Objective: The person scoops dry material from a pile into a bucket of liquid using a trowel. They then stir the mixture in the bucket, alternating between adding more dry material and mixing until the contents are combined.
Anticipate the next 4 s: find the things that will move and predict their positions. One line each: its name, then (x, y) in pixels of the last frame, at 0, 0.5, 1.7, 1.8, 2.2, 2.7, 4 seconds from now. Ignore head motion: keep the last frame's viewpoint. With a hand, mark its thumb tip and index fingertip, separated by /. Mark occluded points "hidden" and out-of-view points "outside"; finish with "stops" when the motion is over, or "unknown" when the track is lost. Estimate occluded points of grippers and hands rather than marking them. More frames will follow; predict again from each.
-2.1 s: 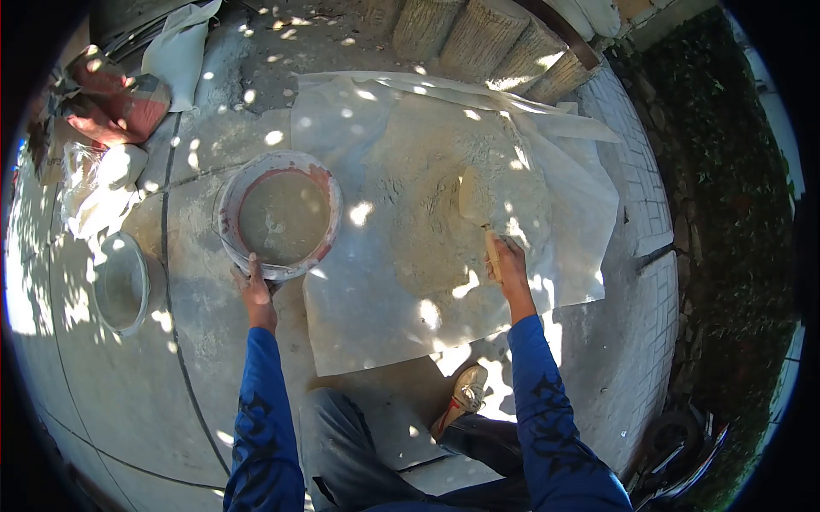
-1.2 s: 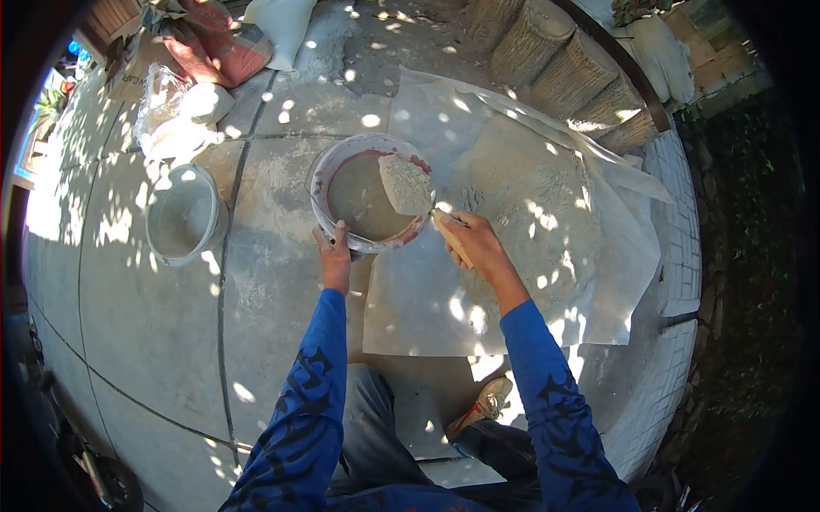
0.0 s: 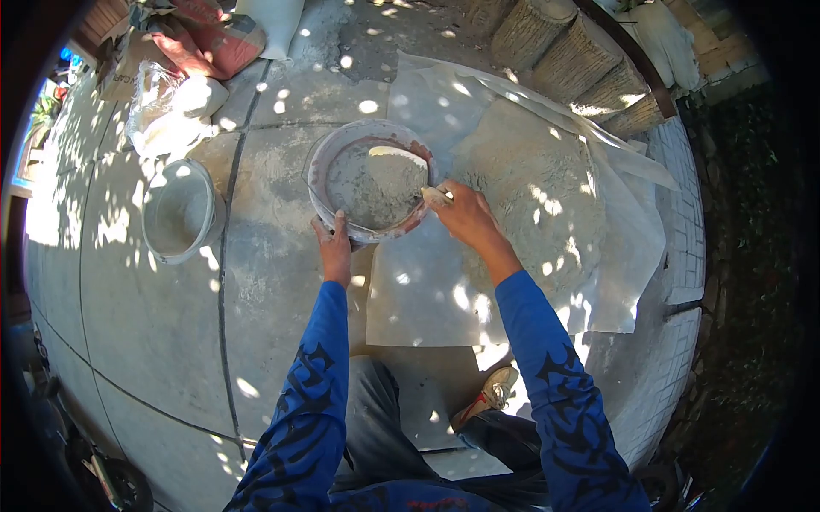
wooden-handled metal trowel: (413, 184) (451, 156) (525, 250) (528, 247) (535, 242) (487, 207) (377, 180)
right hand: (431, 198)/(441, 199) (461, 205)/(476, 187) (529, 262)/(523, 265) (532, 263)/(526, 266) (541, 262)/(536, 263) (508, 229)/(501, 232) (394, 195)/(407, 190)

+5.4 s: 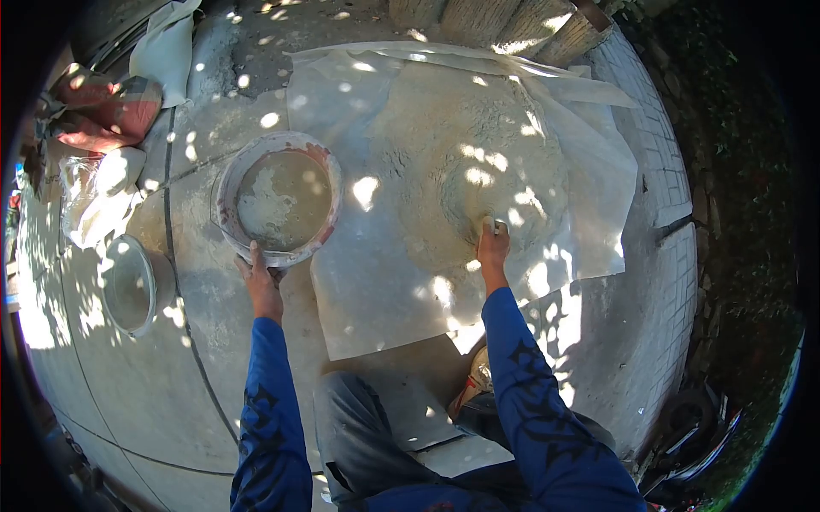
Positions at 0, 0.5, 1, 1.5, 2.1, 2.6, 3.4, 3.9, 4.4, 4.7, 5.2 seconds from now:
wooden-handled metal trowel: (484, 218) (473, 211) (473, 208) (335, 203) (291, 201) (300, 190) (445, 179) (515, 199) (481, 188) (491, 191) (495, 197)
right hand: (489, 219)/(493, 222) (475, 222)/(476, 222) (485, 230)/(483, 231) (361, 216)/(366, 216) (309, 213)/(324, 216) (319, 204)/(333, 199) (447, 220)/(460, 213) (502, 208)/(508, 215) (486, 199)/(482, 203) (501, 205)/(497, 211) (507, 215)/(503, 219)

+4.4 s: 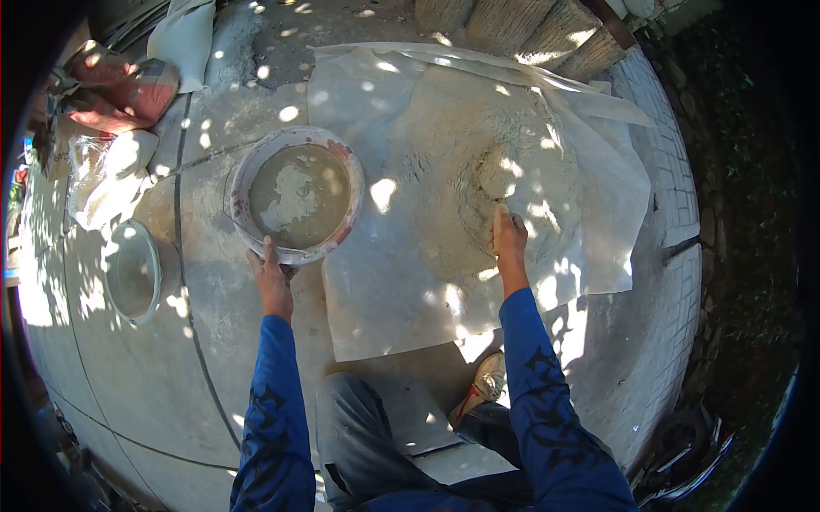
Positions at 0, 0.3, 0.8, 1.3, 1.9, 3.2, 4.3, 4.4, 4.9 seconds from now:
wooden-handled metal trowel: (500, 198) (510, 203) (515, 209) (444, 199) (306, 211) (297, 192) (461, 247) (503, 267) (488, 261)
left hand: (268, 240)/(260, 237) (268, 239)/(261, 237) (267, 238)/(258, 238) (268, 238)/(264, 238) (267, 238)/(264, 238) (266, 239)/(266, 239) (269, 239)/(256, 241) (266, 238)/(256, 240) (241, 227)/(249, 230)
right hand: (504, 209)/(499, 213) (519, 217)/(515, 223) (526, 228)/(521, 231) (472, 227)/(471, 229) (333, 225)/(344, 224) (311, 194)/(332, 198) (465, 284)/(469, 284) (499, 293)/(500, 295) (483, 262)/(485, 267)

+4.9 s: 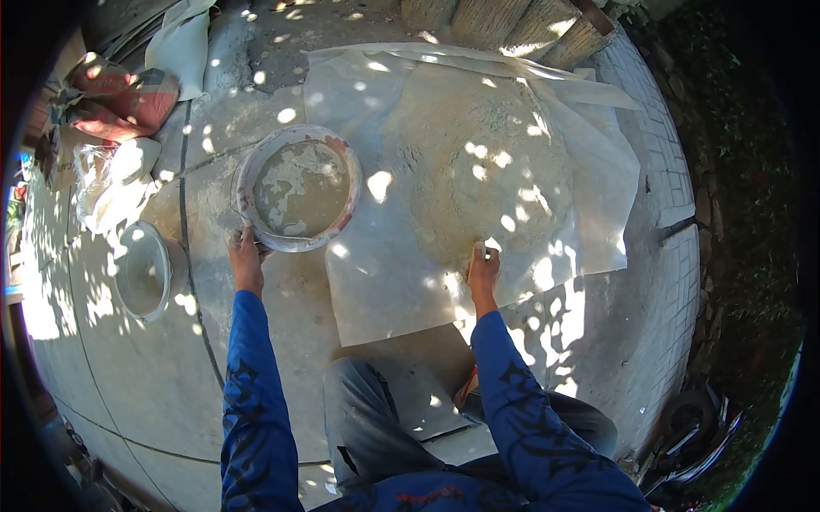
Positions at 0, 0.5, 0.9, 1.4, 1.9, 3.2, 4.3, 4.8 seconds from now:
wooden-handled metal trowel: (482, 243) (469, 207) (452, 188) (338, 191) (331, 197) (294, 221) (466, 204) (477, 201)
left hand: (248, 221)/(254, 224) (265, 248)/(271, 248) (272, 285)/(282, 283) (306, 369)/(284, 355) (268, 245)/(265, 245) stops
right hand: (477, 244)/(480, 250) (477, 220)/(474, 226) (474, 209)/(472, 214) (363, 197)/(368, 196) (354, 204)/(362, 200) (324, 241)/(327, 218) (469, 206)/(472, 208) (486, 215)/(485, 216)

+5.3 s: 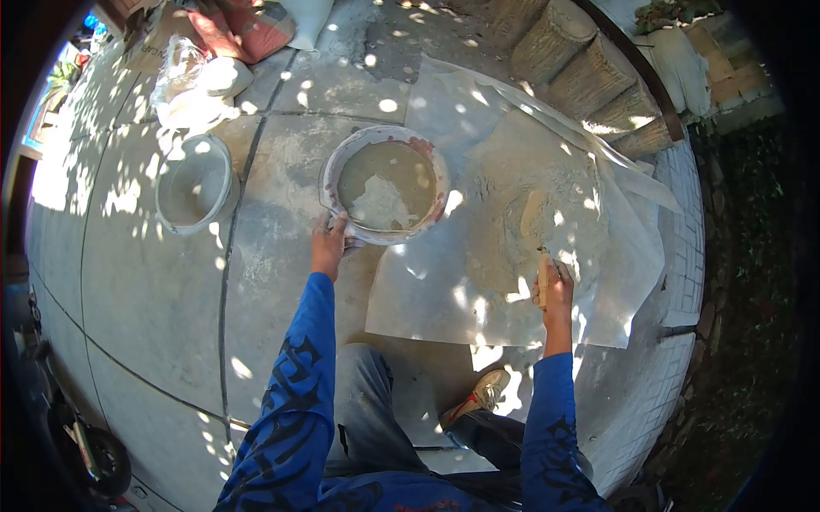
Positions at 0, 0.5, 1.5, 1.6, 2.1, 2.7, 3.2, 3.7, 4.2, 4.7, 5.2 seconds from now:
wooden-handled metal trowel: (538, 241) (450, 196) (411, 192) (416, 190) (395, 187) (384, 191) (384, 179) (553, 253) (540, 236) (542, 234) (541, 257)
right hand: (547, 263)/(544, 261) (472, 213)/(469, 218) (428, 201)/(431, 209) (431, 196)/(433, 206) (408, 188)/(422, 196) (398, 193)/(413, 196) (409, 214)/(418, 194) (542, 273)/(547, 276) (540, 233)/(540, 241) (544, 246)/(540, 252) (546, 271)/(542, 274)

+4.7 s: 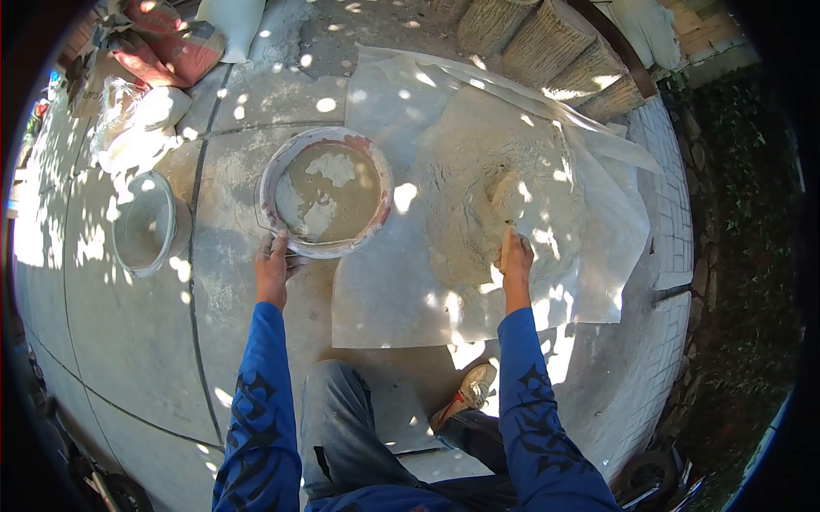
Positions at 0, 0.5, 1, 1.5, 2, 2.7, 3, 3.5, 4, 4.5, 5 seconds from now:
wooden-handled metal trowel: (509, 218) (510, 243) (428, 212) (373, 200) (367, 208) (357, 207) (358, 192) (358, 187) (355, 197) (347, 233) (352, 219)
right hand: (512, 231)/(508, 237) (516, 258)/(514, 261) (455, 235)/(453, 235) (398, 215)/(400, 210) (396, 219)/(396, 211) (382, 212)/(391, 213) (379, 196)/(386, 202) (384, 186)/(386, 197) (387, 192)/(386, 206) (369, 221)/(371, 242) (392, 212)/(384, 229)

